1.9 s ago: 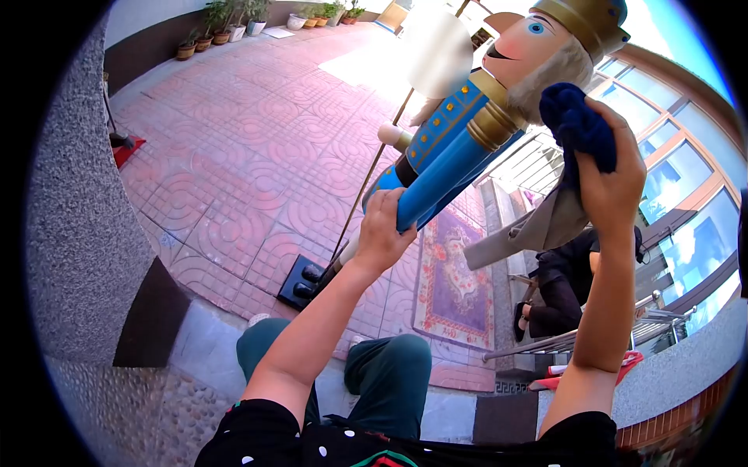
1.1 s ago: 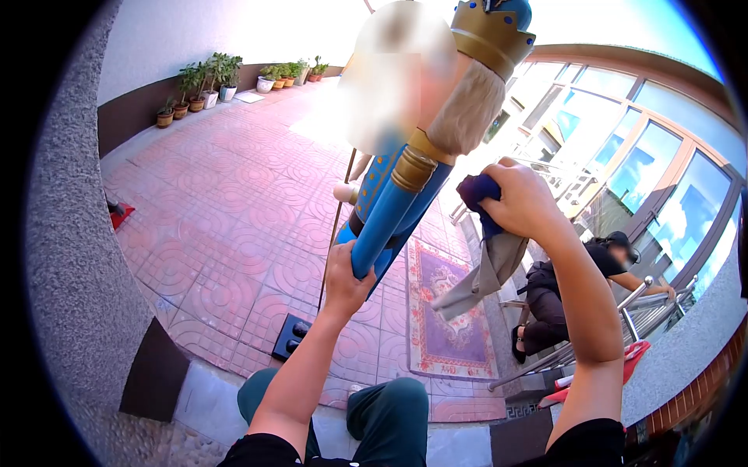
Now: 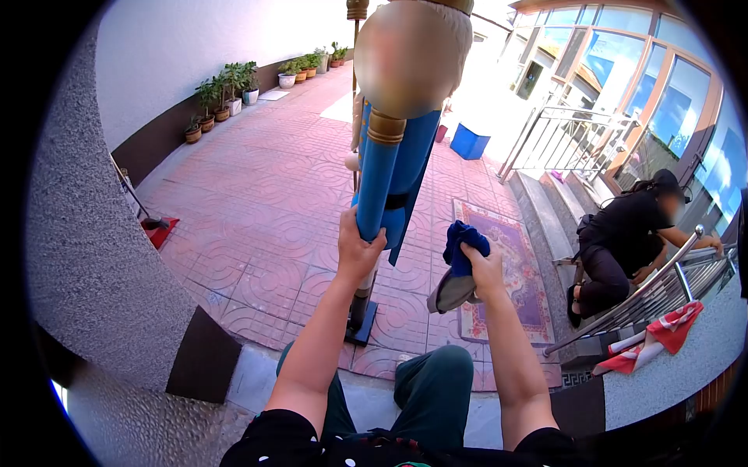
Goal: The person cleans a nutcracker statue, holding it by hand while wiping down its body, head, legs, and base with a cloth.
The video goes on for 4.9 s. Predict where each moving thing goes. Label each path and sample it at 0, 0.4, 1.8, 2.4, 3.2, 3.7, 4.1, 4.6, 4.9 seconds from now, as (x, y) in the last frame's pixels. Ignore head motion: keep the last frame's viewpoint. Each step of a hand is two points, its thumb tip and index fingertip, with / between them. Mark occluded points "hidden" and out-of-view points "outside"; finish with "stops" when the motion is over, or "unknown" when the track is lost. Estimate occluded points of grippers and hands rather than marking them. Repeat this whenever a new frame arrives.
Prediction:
blue nutcracker statue: (388, 201) (390, 200) (390, 208) (395, 202) (386, 209) (404, 195) (410, 183) (422, 167) (406, 194)
blue and grey cloth: (459, 263) (424, 322) (390, 136) (436, 162) (408, 159) (396, 234) (368, 204) (395, 187) (386, 227)
left hand: (382, 232)/(364, 206) (392, 215)/(357, 195) (353, 109)/(379, 101) (405, 152)/(370, 122) (395, 150)/(370, 117) (412, 126)/(383, 108) (398, 124)/(371, 114) (415, 131)/(384, 118) (402, 131)/(376, 118)
right hand: (463, 244)/(465, 235) (433, 301)/(425, 298) (387, 129)/(407, 89) (430, 143)/(455, 126) (404, 168)/(424, 138) (395, 239)/(405, 213) (368, 209)/(396, 183) (403, 175)/(416, 167) (384, 207)/(389, 205)

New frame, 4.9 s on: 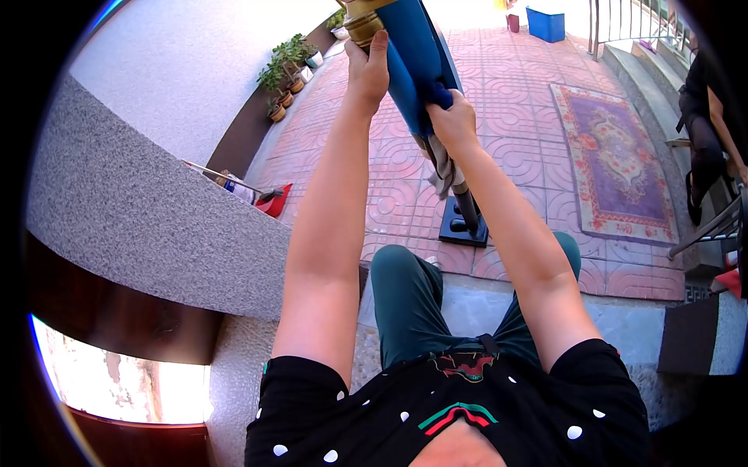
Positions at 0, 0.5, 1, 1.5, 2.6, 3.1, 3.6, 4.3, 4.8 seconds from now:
blue nutcracker statue: (430, 79) (433, 81) (436, 84) (437, 71) (440, 82) stops
blue and grey cloth: (438, 117) (441, 118) (444, 130) (444, 91) (459, 90) (467, 84) (468, 83) (464, 82) (485, 113)
left hand: (383, 30)/(370, 31) (388, 30)/(371, 25) (384, 22)/(380, 15) (385, 24)/(381, 20) (422, 38)/(371, 22) (423, 39)/(372, 23) (419, 36)/(368, 21) (425, 37)/(376, 24) (422, 37)/(369, 22)
right hand: (425, 99)/(435, 96) (433, 107)/(444, 103) (453, 141)/(445, 120) (446, 102)/(445, 77) (440, 99)/(478, 79) (458, 90)/(473, 82) (455, 88)/(473, 81) (450, 91)/(466, 82) (475, 115)/(488, 114)

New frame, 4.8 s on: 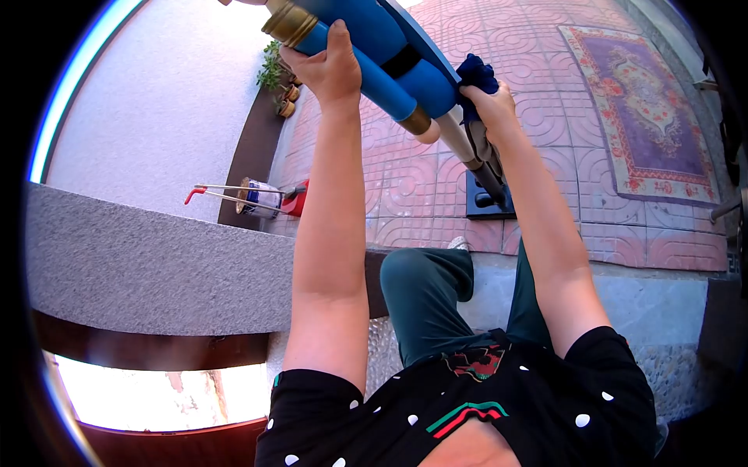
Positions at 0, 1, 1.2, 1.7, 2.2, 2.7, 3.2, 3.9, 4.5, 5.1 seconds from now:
blue nutcracker statue: (401, 62) (396, 69) (392, 66) (397, 64) (390, 72) (395, 70) stops
blue and grey cloth: (475, 82) (415, 21) (464, 95) (469, 79) (491, 118) (486, 182) (449, 150) (462, 160) (467, 168) (460, 167)
left hand: (347, 24)/(289, 28) (341, 31)/(284, 34) (335, 31)/(279, 39) (340, 28)/(283, 31) (326, 40)/(274, 46) (336, 34)/(279, 36) (340, 33)/(280, 38) (338, 31)/(278, 37) (339, 31)/(276, 38) (321, 27)/(292, 26)
right hand: (461, 87)/(481, 80) (406, 31)/(425, 9) (460, 93)/(472, 79) (461, 83)/(477, 69) (492, 121)/(502, 116) (474, 172)/(481, 166) (442, 144)/(461, 123) (458, 154)/(471, 141) (466, 158)/(479, 148) (461, 159)/(473, 150)

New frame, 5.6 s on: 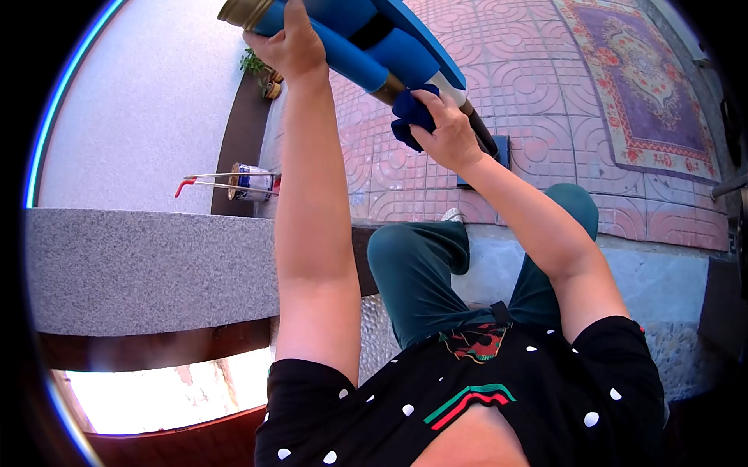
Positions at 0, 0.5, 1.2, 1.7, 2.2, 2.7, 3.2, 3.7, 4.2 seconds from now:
blue and grey cloth: (413, 117) (425, 122) (426, 113) (430, 107) (439, 110) (505, 68) (531, 39) (533, 38) (518, 48)
left hand: (289, 0)/(258, 5) outside/(259, 3) outside/(261, 2) outside (295, 2)/(254, 14) outside/(251, 16) outside/(195, 24) outside outside
right hand: (413, 124)/(414, 91) (422, 120)/(435, 94) (427, 106)/(440, 84) (426, 90)/(440, 71) (443, 95)/(449, 89) (513, 57)/(514, 45) (542, 35)/(552, 17) (546, 35)/(554, 15) (529, 37)/(524, 21)

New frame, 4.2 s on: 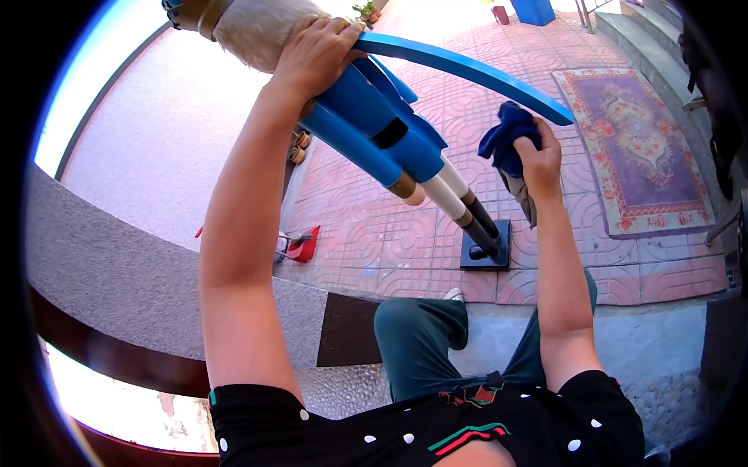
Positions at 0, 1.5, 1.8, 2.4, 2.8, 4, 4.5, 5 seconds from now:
blue and grey cloth: (508, 146) (561, 186) (480, 176) (417, 130) (410, 126) (410, 125) (467, 209) (476, 245)
left hand: (360, 48)/(361, 20) (343, 58)/(352, 31) (351, 56)/(361, 37) (354, 49)/(364, 31) (360, 49)/(367, 32) (359, 55)/(372, 35) (360, 63)/(368, 45) (362, 82)/(373, 65)
right hand: (517, 135)/(514, 120) (554, 180)/(552, 163) (468, 151)/(478, 132) (380, 72)/(390, 51) (366, 57)/(385, 36) (407, 98)/(405, 88) (470, 200)/(467, 196) (476, 234)/(474, 228)

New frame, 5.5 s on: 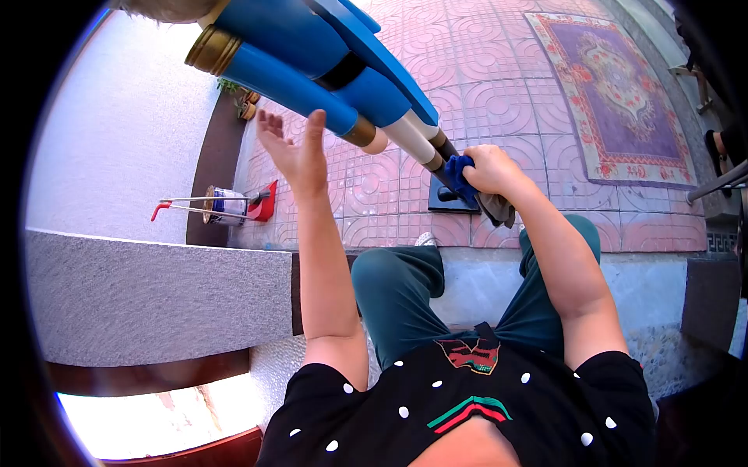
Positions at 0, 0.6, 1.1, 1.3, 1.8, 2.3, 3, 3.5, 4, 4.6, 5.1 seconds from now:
blue nutcracker statue: (341, 72) (342, 67) (352, 94) (347, 96) (352, 91) (358, 96) (355, 101) (339, 75) stops
blue and grey cloth: (467, 184) (476, 158) (429, 165) (426, 161) (423, 152) (423, 152) (464, 183) (491, 177) (473, 197) (501, 198) (486, 191)
left hand: (319, 110)/(265, 108) (376, 111)/(350, 100) (374, 112)/(335, 109) (366, 113)/(331, 111) (373, 111)/(342, 109) (377, 112)/(341, 109) (379, 122)/(338, 113) (354, 164)/(358, 164) (468, 186)/(462, 160) (480, 165)/(507, 175) (461, 160)/(486, 178)
right hand: (467, 168)/(466, 161) (476, 141)/(482, 137) (424, 163)/(439, 136) (413, 161)/(432, 138) (402, 152)/(428, 137) (400, 156)/(429, 134) (458, 182)/(467, 163) (478, 169)/(486, 150) (489, 108)/(494, 129) (478, 114)/(479, 118) (485, 192)/(480, 163)

